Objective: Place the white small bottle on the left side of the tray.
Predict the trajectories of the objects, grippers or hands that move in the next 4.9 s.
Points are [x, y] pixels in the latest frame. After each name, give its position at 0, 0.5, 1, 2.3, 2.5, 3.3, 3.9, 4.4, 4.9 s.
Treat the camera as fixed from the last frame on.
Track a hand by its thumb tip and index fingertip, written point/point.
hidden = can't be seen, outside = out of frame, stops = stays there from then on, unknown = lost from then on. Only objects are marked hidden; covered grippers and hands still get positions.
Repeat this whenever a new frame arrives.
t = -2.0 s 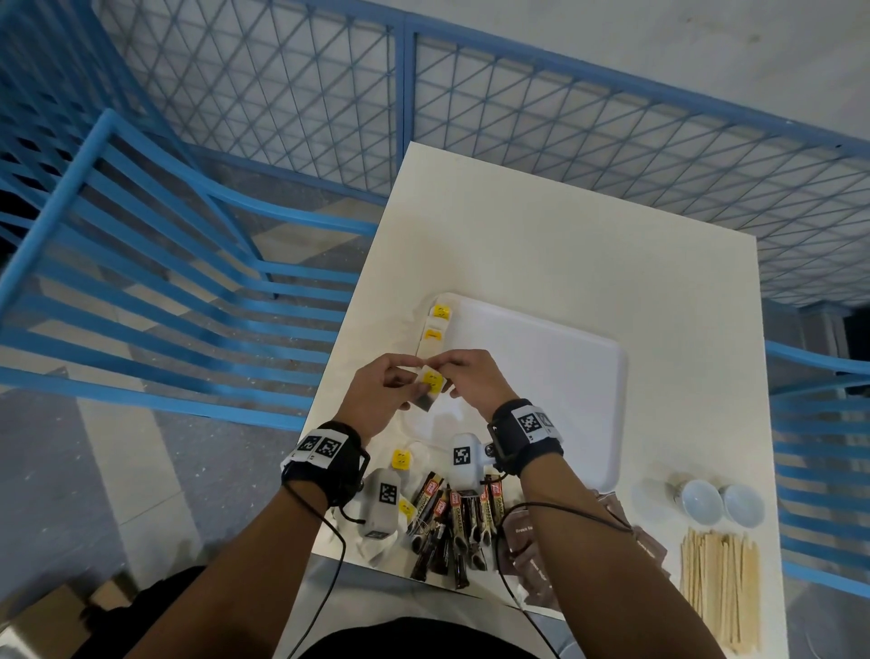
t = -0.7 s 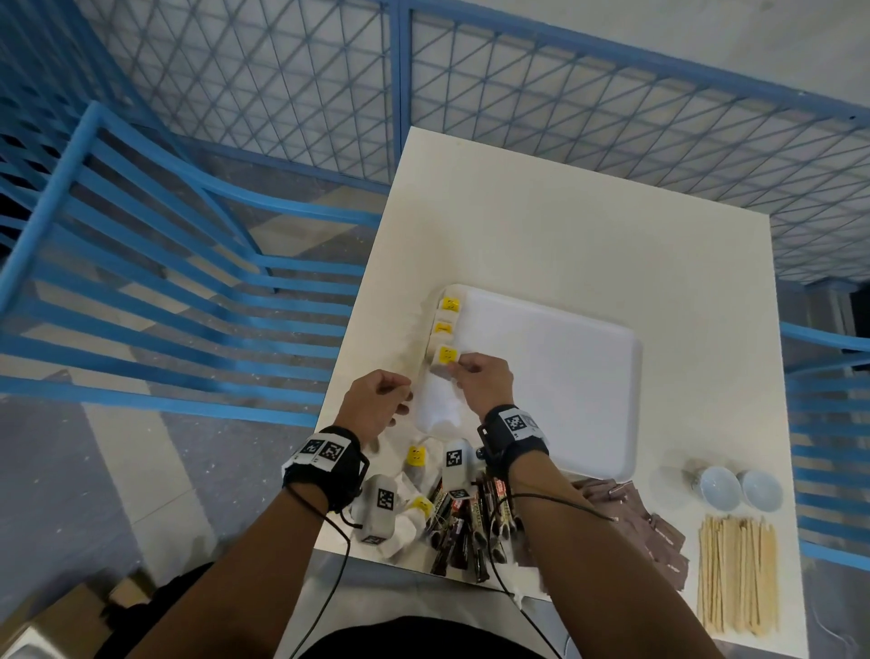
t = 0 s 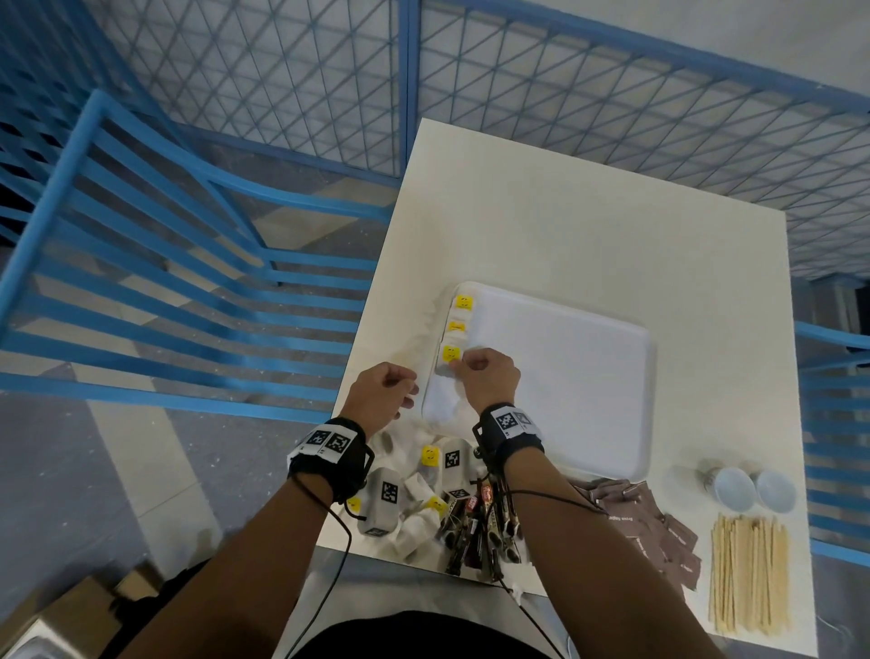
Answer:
plain white tea bag: hidden hidden hidden hidden [413, 490] [434, 427] [463, 400] [475, 378] [458, 370]
left hand: [404, 384]/[412, 380] [408, 398]/[414, 395] [427, 469]/[421, 449] [390, 501]/[390, 492] [385, 510]/[389, 488] [414, 435]/[421, 429] [468, 420]/[466, 395] [474, 397]/[471, 389] [426, 396]/[418, 393]
right hand: [453, 363]/[463, 360] [480, 387]/[473, 378] [447, 457]/[458, 449] [398, 501]/[419, 479] [407, 501]/[416, 481] [440, 437]/[440, 439] [482, 387]/[484, 387] [487, 362]/[486, 361] [471, 372]/[473, 369]

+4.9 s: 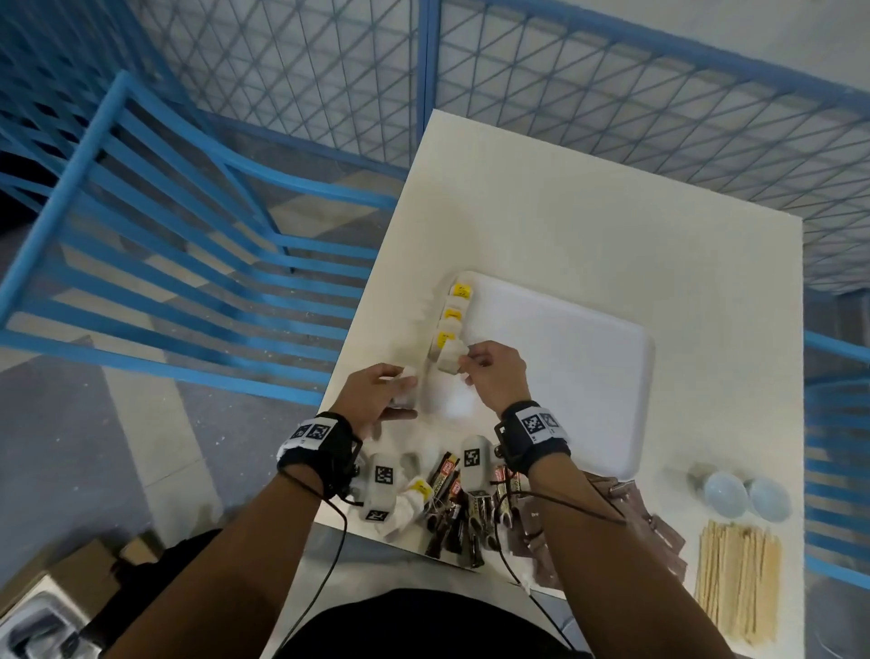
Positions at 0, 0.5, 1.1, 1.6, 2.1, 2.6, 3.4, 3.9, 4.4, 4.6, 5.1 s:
plain white tea bag: hidden hidden [419, 367] [431, 361] [446, 363] [437, 368] [436, 368] hidden hidden hidden hidden
plain white tea bag: hidden hidden hidden hidden [391, 390] [385, 389] [389, 379] [399, 372] [416, 374] [421, 372] [440, 379]
left hand: [416, 379]/[409, 376] [401, 383]/[403, 370] [418, 367]/[416, 364] [424, 372]/[420, 372] [398, 388]/[402, 379] [393, 384]/[395, 377] [397, 392]/[397, 378] [401, 377]/[403, 371] [414, 378]/[411, 378] [414, 377]/[411, 380] [394, 397]/[402, 390]
right hand: [462, 358]/[465, 356] [452, 359]/[456, 356] [423, 352]/[423, 348] [433, 358]/[438, 355] [453, 370]/[456, 372] [444, 372]/[449, 372] [446, 372]/[455, 370] [424, 372]/[420, 368] [432, 369]/[434, 366] [436, 363]/[436, 361] [445, 386]/[449, 385]

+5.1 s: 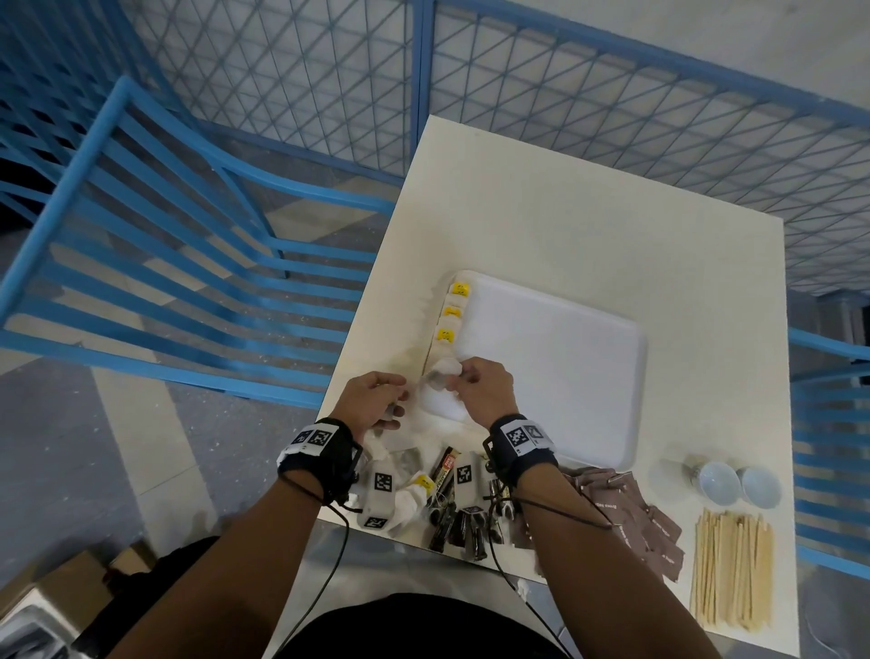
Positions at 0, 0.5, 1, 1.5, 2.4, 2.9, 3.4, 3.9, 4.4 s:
tea bag with yellow tag: hidden [382, 392] [383, 389] [394, 383] [411, 375] [412, 374] [420, 379] [413, 382] [424, 393]
left hand: [397, 393]/[404, 386] [383, 395]/[391, 381] [382, 393]/[391, 379] [397, 383]/[405, 379] [410, 378]/[409, 379] [409, 377]/[411, 379] [418, 382]/[419, 375] [414, 384]/[416, 383] [418, 397]/[412, 393]
right hand: [446, 381]/[451, 380] [445, 376]/[448, 370] [444, 371]/[448, 370] [443, 364]/[446, 361] [420, 373]/[421, 373] [435, 379]/[428, 377] [429, 391]/[423, 388] [428, 396]/[418, 395] [428, 388]/[429, 387]

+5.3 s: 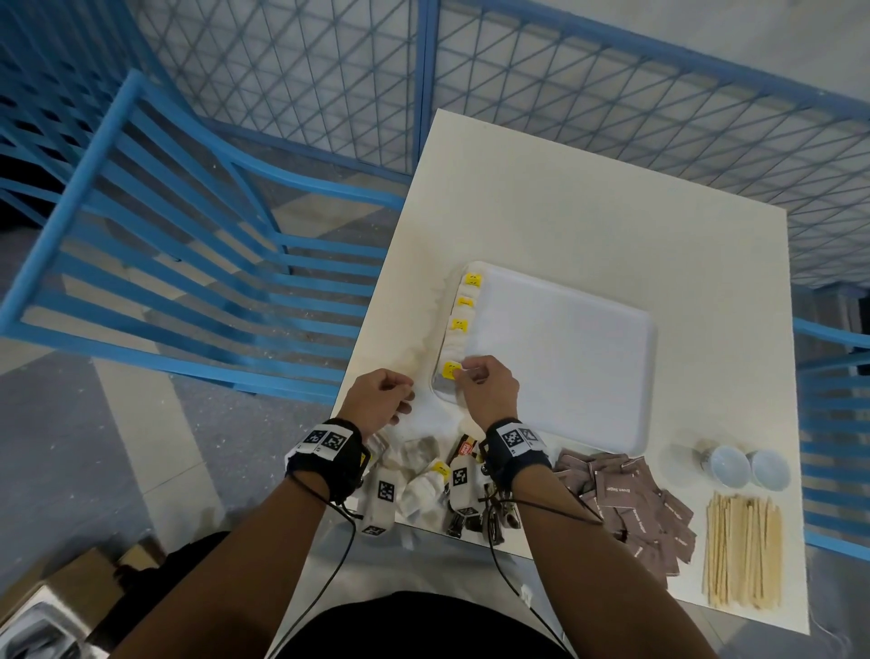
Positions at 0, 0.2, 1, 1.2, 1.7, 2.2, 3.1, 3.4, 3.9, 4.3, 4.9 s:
tea bag with yellow tag: hidden hidden [364, 455] [371, 454] [356, 446] [359, 449] [401, 390] [427, 378] [466, 385] [461, 386] [464, 362]
plain white tea bag: hidden hidden hidden hidden [397, 451] [389, 443] [434, 384] [452, 379] [475, 358] [475, 360] [448, 348]
left hand: [401, 390]/[409, 388] [399, 392]/[405, 390] [368, 485]/[359, 436] [369, 473]/[361, 446] [359, 470]/[354, 434] [361, 461]/[360, 441] [394, 404]/[387, 398] [427, 396]/[419, 366] [470, 362]/[472, 357] [467, 375]/[471, 357] [464, 344]/[468, 346]
right hand: [460, 371]/[464, 368] [467, 373]/[465, 368] [383, 485]/[392, 458] [393, 473]/[395, 459] [401, 457]/[402, 449] [387, 454]/[386, 431] [435, 393]/[434, 391] [460, 382]/[458, 381] [477, 368]/[474, 359] [490, 342]/[486, 348] [500, 326]/[481, 326]

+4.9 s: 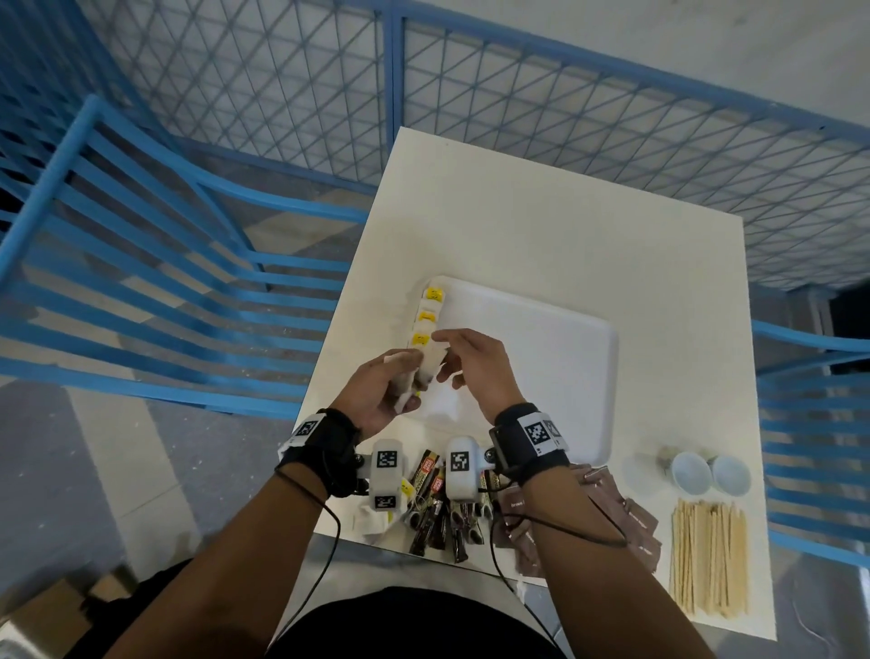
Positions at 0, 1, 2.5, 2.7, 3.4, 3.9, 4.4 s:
tea bag with yellow tag: [419, 378] [443, 348] [441, 360] [437, 355] [441, 361] stops
plain white tea bag: [402, 364] [409, 344] stops
left hand: [419, 360]/[423, 362] [435, 339]/[435, 343] [436, 351]/[435, 356] [431, 349]/[431, 353] [437, 353]/[437, 356] [436, 351]/[436, 354] [438, 349]/[437, 349]
right hand: [452, 341]/[434, 341] [448, 344]/[449, 343] [462, 356]/[445, 344] [451, 364]/[445, 358] [459, 346]/[451, 346] [454, 355]/[449, 339] [447, 359]/[444, 356]

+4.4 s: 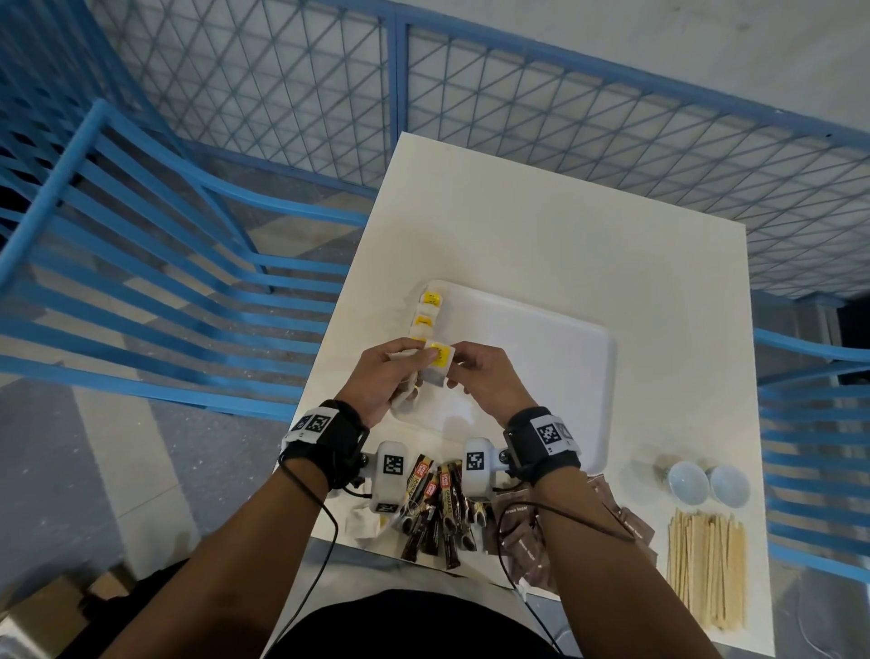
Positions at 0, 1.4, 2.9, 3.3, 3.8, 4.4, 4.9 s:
tea bag with yellow tag: [438, 361] [445, 327] [455, 298] [455, 295] stops
plain white tea bag: [402, 355] [401, 338] [387, 338] [385, 335] [395, 322] [416, 318] [426, 318]
left hand: [431, 354]/[431, 353] [423, 332]/[425, 344] [396, 338]/[400, 335] [395, 340]/[401, 335] [397, 327]/[408, 334] [413, 327]/[418, 337] [419, 330]/[423, 337]
right hand: [441, 364]/[438, 361] [454, 318]/[454, 322] [465, 294]/[468, 299] [467, 293]/[468, 295] [427, 301]/[428, 304] [423, 317]/[426, 320] [429, 326]/[435, 330]

